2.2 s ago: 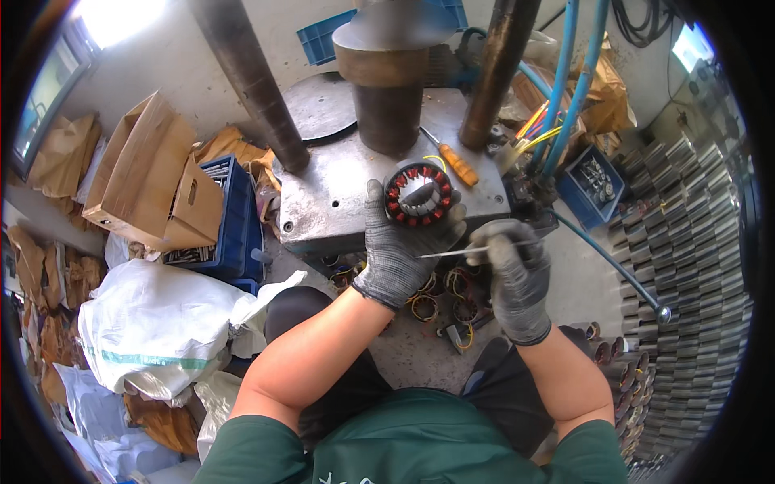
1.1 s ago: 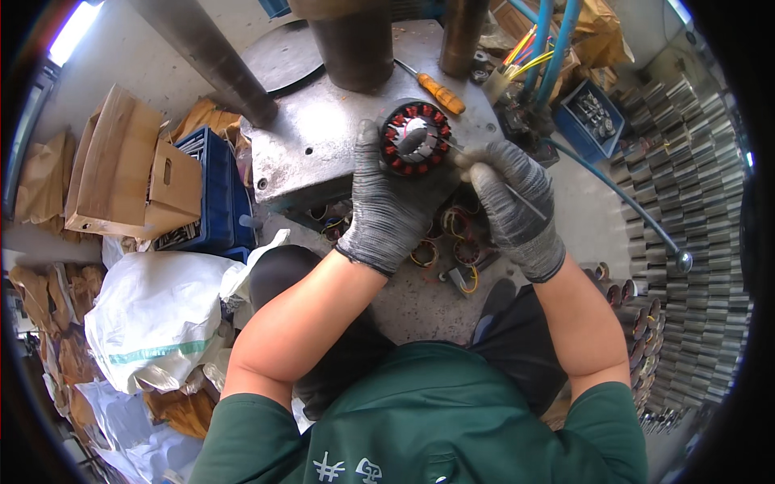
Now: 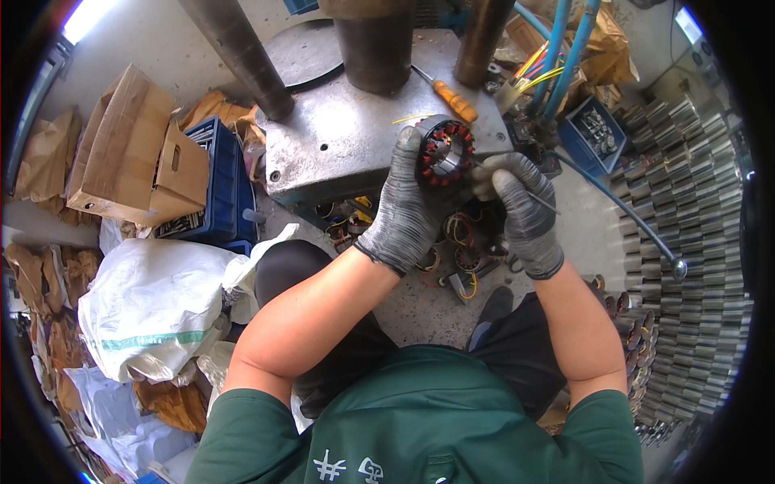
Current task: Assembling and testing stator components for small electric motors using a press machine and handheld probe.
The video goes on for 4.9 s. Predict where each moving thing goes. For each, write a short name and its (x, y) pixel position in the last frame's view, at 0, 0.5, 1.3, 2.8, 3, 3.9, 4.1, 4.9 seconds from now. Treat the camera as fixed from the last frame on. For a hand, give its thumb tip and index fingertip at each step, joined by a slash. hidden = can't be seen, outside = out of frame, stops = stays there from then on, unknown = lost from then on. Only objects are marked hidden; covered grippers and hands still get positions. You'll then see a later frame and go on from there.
ring-shaped stator with red copper coils and lead wires: (444, 151) (419, 139) (431, 142) (429, 139) (428, 140) (440, 144) (435, 143) (431, 143)
thin metal probe rod: (515, 186) (505, 207) (510, 200) (515, 202) (517, 205) (509, 207) stops
left hand: (399, 127)/(452, 142) (371, 123)/(432, 129) (379, 126)/(449, 134) (367, 123)/(449, 128) (367, 124)/(447, 129) (376, 125)/(454, 131) (371, 126)/(453, 130) (372, 129)/(446, 132)
right hand: (494, 174)/(483, 169) (491, 198)/(485, 190) (492, 188)/(488, 180) (508, 196)/(496, 190) (510, 198)/(498, 191) (490, 192)/(485, 182) (490, 194)/(483, 185) (498, 205)/(487, 191)

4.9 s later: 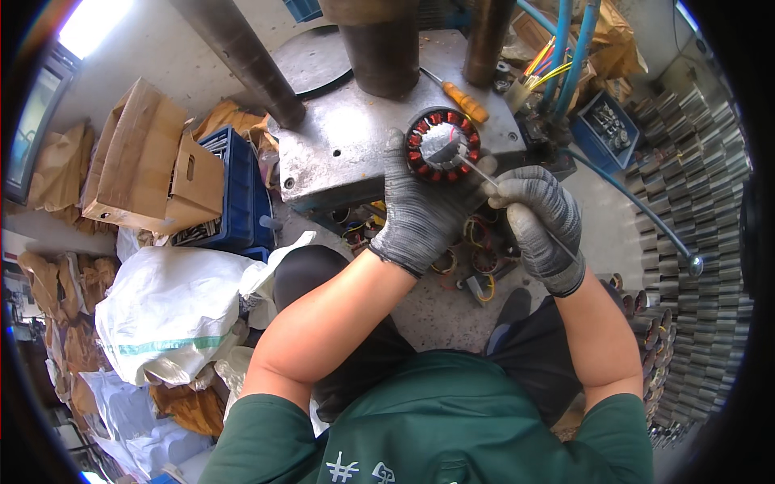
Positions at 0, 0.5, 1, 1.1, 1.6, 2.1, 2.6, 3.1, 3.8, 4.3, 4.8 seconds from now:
ring-shaped stator with red copper coils and lead wires: (442, 145) (431, 139) (437, 141) (438, 140) (434, 145) (419, 143) (424, 142) (436, 144) (434, 146) (433, 150) (416, 136)
thin metal probe rod: (517, 206) (534, 201) (506, 225) (501, 228) (483, 237) (462, 235) (473, 236) (490, 257) (493, 254) (482, 252) (460, 248)
left hand: (382, 134)/(457, 134) (370, 134)/(454, 123) (377, 132)/(457, 120) (378, 133)/(457, 122) (371, 138)/(457, 134) (353, 144)/(441, 127) (344, 143)/(451, 126) (353, 152)/(445, 116) (344, 142)/(473, 131) (349, 147)/(460, 132) (350, 134)/(436, 121)
right hand: (511, 206)/(499, 192) (528, 201)/(513, 187) (491, 221)/(487, 205) (484, 221)/(482, 205) (470, 229)/(464, 207) (450, 238)/(444, 216) (456, 244)/(452, 220) (469, 267)/(468, 241) (474, 257)/(472, 230) (462, 251)/(456, 224) (452, 263)/(441, 239)

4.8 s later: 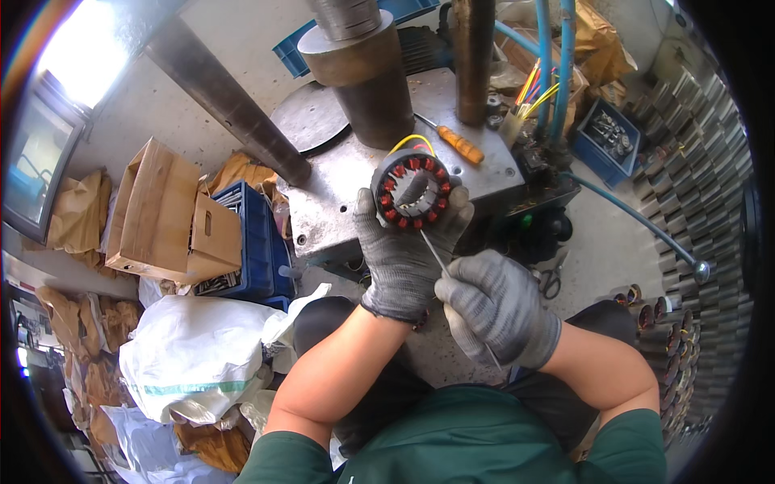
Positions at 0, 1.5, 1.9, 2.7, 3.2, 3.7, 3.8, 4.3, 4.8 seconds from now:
ring-shaped stator with red copper coils and lead wires: (412, 190) (465, 216) (443, 200) (430, 192) (435, 197) (442, 191) (449, 195) (468, 219) (435, 194)
thin metal probe rod: (459, 295) (540, 256) (533, 265) (485, 282) (479, 286) (506, 302) (519, 325) (547, 259) (551, 244)
left hand: (350, 195)/(430, 173) (416, 206)/(466, 181) (377, 185)/(464, 178) (365, 189)/(443, 174) (369, 193)/(458, 184) (456, 214)/(411, 151) (473, 235)/(400, 138) (441, 237)/(440, 166) (371, 191)/(461, 179)
right hand: (453, 309)/(438, 289) (517, 251)/(505, 248) (512, 270)/(508, 260) (470, 279)/(464, 260) (460, 283)/(458, 264) (495, 318)/(491, 301) (504, 325)/(500, 312) (541, 266)/(538, 256) (557, 256)/(540, 240)

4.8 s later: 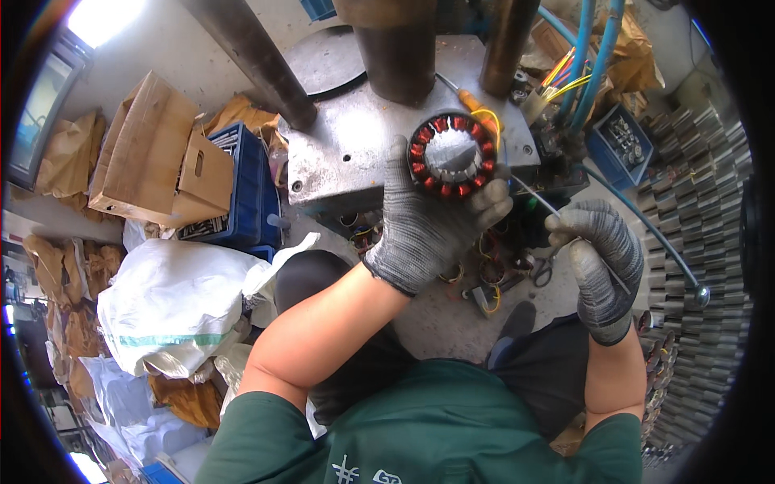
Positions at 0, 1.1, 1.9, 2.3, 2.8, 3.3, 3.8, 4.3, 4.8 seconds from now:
ring-shaped stator with red copper coils and lead wires: (453, 155) (480, 176) (475, 183) (481, 179) (480, 172) (479, 174) (458, 174) (459, 171) (464, 166)
thin metal probe rod: (573, 230) (532, 217) (518, 199) (530, 205) (511, 216) (508, 221) (505, 210) (501, 221) (507, 229)
left hand: (383, 141)/(483, 144) (421, 144)/(499, 158) (421, 144)/(498, 160) (427, 145)/(498, 159) (424, 148)/(494, 154) (420, 147)/(488, 153) (413, 149)/(478, 153) (407, 153)/(480, 154) (397, 147)/(487, 150)
right hand: (577, 244)/(562, 223) (550, 235)/(526, 210) (567, 218)/(539, 202) (562, 234)/(543, 212) (522, 246)/(510, 223) (511, 248)/(501, 225) (496, 237)/(492, 220) (498, 245)/(492, 225) (496, 246)/(492, 229)

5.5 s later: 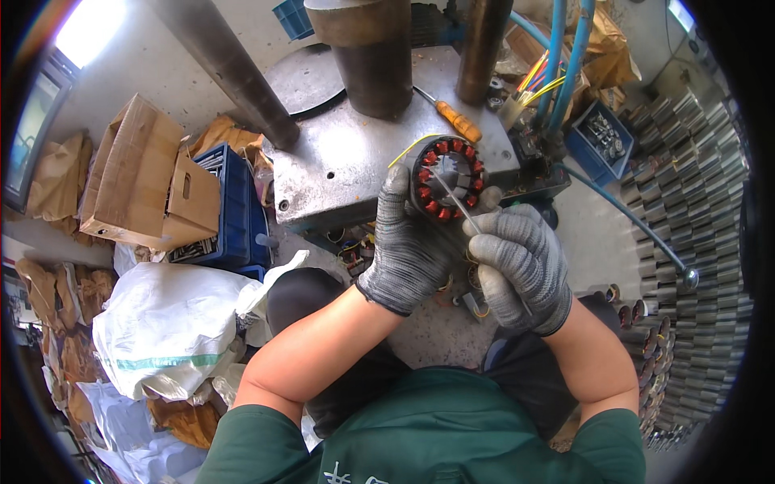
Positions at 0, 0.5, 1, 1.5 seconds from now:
ring-shaped stator with red copper coils and lead wires: (448, 179) (449, 182) (445, 187) (428, 187)
thin metal probe rod: (483, 240) (484, 233) (474, 225) (440, 207)
left hand: (382, 163)/(462, 161) (383, 164)/(464, 160) (389, 166)/(457, 163) (372, 180)/(429, 167)
right hand: (480, 268)/(473, 249) (489, 263)/(480, 247) (479, 252)/(467, 238) (449, 245)/(438, 232)

